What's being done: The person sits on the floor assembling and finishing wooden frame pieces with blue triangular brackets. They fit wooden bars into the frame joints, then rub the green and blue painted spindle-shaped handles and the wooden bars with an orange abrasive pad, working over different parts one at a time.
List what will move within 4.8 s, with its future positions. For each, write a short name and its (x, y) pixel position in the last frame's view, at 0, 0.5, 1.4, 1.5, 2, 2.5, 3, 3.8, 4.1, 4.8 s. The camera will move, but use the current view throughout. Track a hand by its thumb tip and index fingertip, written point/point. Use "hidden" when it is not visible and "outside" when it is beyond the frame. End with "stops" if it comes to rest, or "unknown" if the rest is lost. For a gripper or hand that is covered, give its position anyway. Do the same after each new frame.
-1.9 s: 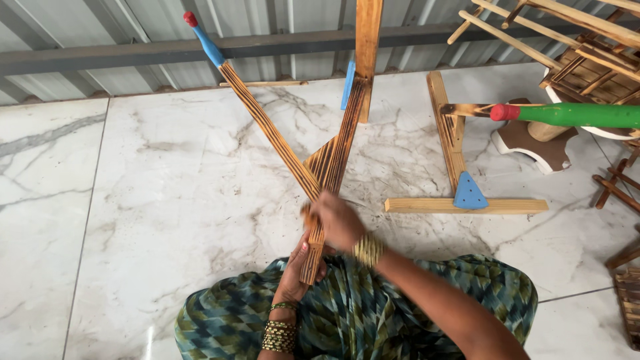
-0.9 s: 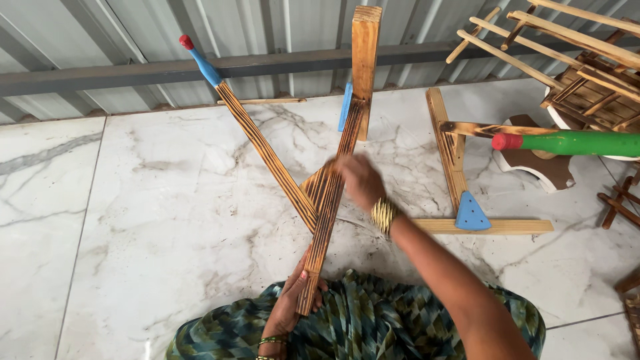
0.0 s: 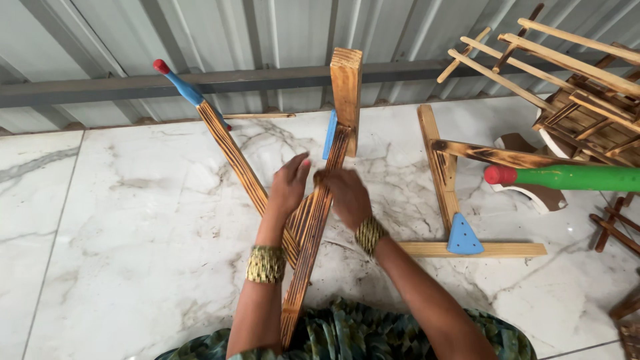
wooden frame with blue handle: (305, 215) (276, 215) (271, 218) (269, 217) (277, 220) stops
crumpled orange rubbing pad: (322, 178) (319, 157) (314, 175) (316, 178) (349, 125) (346, 68) (357, 137) (347, 171) (360, 172) (331, 143)
left hand: (307, 160)/(306, 152) (306, 164)/(307, 147) (301, 167)/(293, 151) (302, 167)/(294, 151) (344, 182)/(316, 154) (341, 182)/(314, 156) (341, 183)/(317, 157) (336, 171)/(320, 157) (338, 171)/(319, 157) (330, 168)/(321, 155)
right hand: (331, 187)/(323, 182) (324, 158)/(320, 153) (315, 171)/(311, 172) (322, 173)/(315, 171) (352, 128)/(350, 120) (362, 57)/(353, 49) (358, 126)/(357, 122) (335, 190)/(335, 186) (341, 178)/(341, 169) (335, 151)/(338, 140)

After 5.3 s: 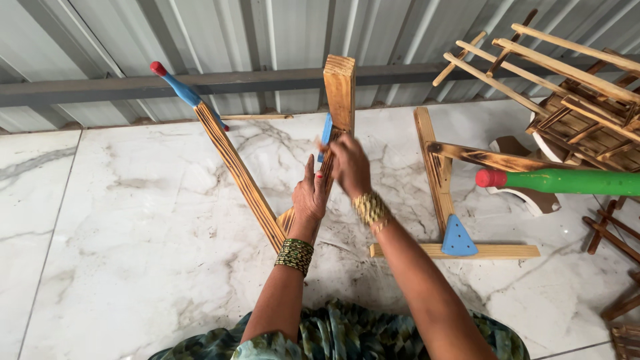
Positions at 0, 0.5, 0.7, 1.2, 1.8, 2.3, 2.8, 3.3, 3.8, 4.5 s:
wooden frame with blue handle: (268, 218) (267, 219) (267, 219) (275, 219) (232, 251) (150, 247) (154, 233) (86, 243) (65, 262) (35, 294)
wooden frame with green handle: (478, 157) (478, 157) (478, 157) (478, 157) (478, 157) (478, 157) (478, 157) (478, 157) (478, 157) (514, 170)
crumpled orange rubbing pad: (326, 148) (320, 244) (338, 189) (330, 215) (375, 242) (370, 211) (350, 260) (308, 260) (371, 257) (430, 256)
left hand: (321, 171)/(313, 157) (320, 170)/(314, 156) (322, 171)/(314, 156) (342, 174)/(310, 160) (310, 187)/(291, 173) (251, 202)/(260, 179) (247, 223)/(253, 202) (187, 227)/(189, 203) (150, 236)/(137, 223) (522, 189)/(513, 165)
right hand: (335, 156)/(328, 152) (319, 241)/(321, 243) (341, 178)/(340, 189) (329, 212)/(328, 214) (375, 242)/(375, 241) (392, 197)/(379, 207) (346, 258)/(343, 269) (310, 250)/(304, 254) (372, 253)/(368, 257) (437, 249)/(431, 246)

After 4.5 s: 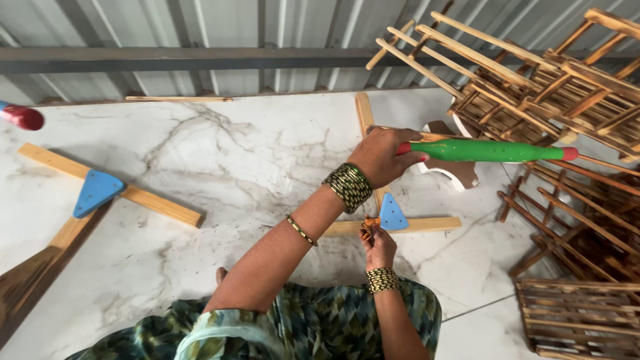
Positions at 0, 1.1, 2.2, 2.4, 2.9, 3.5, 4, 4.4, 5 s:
wooden frame with green handle: (430, 143) (248, 149) (251, 146) (250, 147) (258, 144) (250, 151) (254, 150) (251, 152) (279, 143)
crumpled orange rubbing pad: (369, 229) (337, 122) (329, 114) (326, 111) (172, 187) (276, 141) (344, 110) (276, 146) (216, 161)
left hand: (431, 156)/(425, 137) (158, 168)/(183, 149) (153, 171)/(168, 142) (153, 172)/(169, 144) (140, 170)/(164, 140) (90, 176)/(169, 135) (174, 176)/(187, 169) (195, 162)/(190, 183) (191, 172)/(187, 183)
right hand: (375, 222)/(370, 220) (350, 131)/(348, 111) (334, 124)/(326, 111) (330, 123)/(326, 111) (214, 205)/(176, 173) (170, 208)/(145, 186) (348, 114)/(342, 99) (290, 149)/(274, 121) (231, 177)/(214, 144)

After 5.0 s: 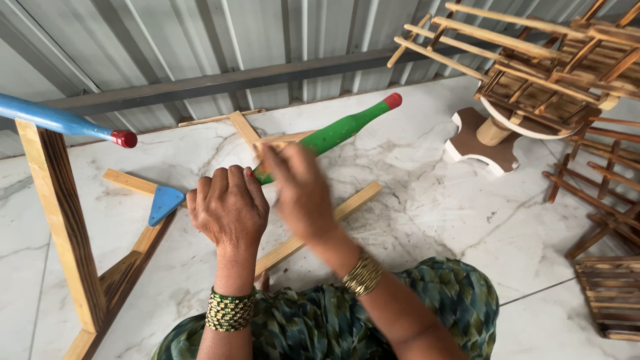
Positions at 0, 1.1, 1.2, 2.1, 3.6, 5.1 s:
wooden frame with green handle: (315, 142) (286, 151) (279, 154) (287, 153) (283, 156) (317, 124)
crumpled orange rubbing pad: (264, 160) (369, 103) (336, 127) (304, 146) (297, 151) (410, 154)
left hand: (244, 171)/(242, 182) (223, 167)/(236, 149) (203, 172)/(221, 137) (274, 161)/(256, 182) (262, 168)/(253, 186) (275, 110)/(241, 73)
right hand: (277, 173)/(261, 145) (378, 98)/(376, 97) (337, 115)/(334, 108) (312, 151)/(299, 135) (311, 151)/(300, 144) (397, 156)/(401, 149)

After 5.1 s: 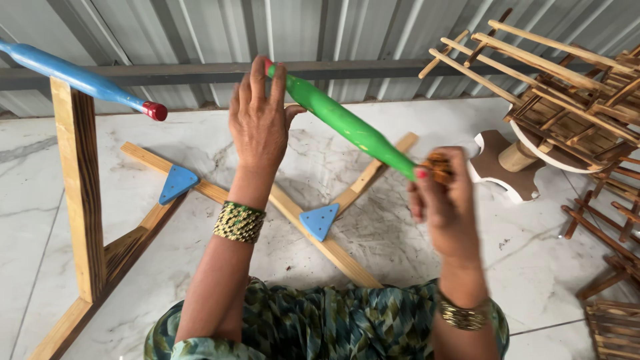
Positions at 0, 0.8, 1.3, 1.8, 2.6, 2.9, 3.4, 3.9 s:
wooden frame with green handle: (345, 125) (332, 121) (266, 139) (307, 172) (278, 164) (295, 164) (247, 161) (283, 167)
crumpled orange rubbing pad: (437, 168) (304, 157) (287, 148) hidden hidden hidden (266, 175) (332, 196)
left hand: (303, 105)/(275, 64) (298, 111)/(279, 61) (228, 178)/(230, 133) (157, 184)/(230, 157) (115, 218)/(226, 161) (121, 233)/(202, 169) (200, 200)/(215, 156) (242, 220)/(216, 159)
right hand: (424, 168)/(428, 162) (282, 163)/(287, 153) (276, 147)/(274, 136) (219, 171)/(198, 139) (245, 67)/(243, 77) (198, 225)/(196, 200) (268, 187)/(259, 148) (336, 186)/(330, 170)

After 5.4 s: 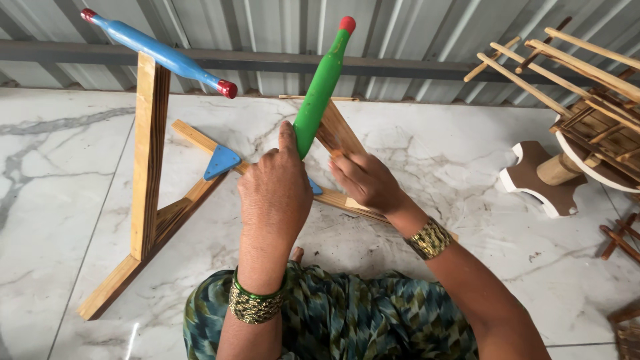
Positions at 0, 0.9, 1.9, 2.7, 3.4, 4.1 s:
wooden frame with green handle: (335, 132) (310, 127) (307, 156) (332, 164) (342, 170) (339, 169)
crumpled orange rubbing pad: (337, 156) (307, 160) hidden (350, 55) (394, 201) (388, 194)
left hand: (293, 165)/(280, 122) (286, 205)/(265, 161) (288, 208)/(266, 167) (290, 207)/(266, 168) (290, 205)/(265, 164) (283, 206)/(263, 167)
right hand: (339, 174)/(331, 165) (325, 167)/(319, 157) (304, 94)/(294, 98) (355, 31)/(340, 31) (394, 197)/(385, 189) (388, 205)/(389, 199)

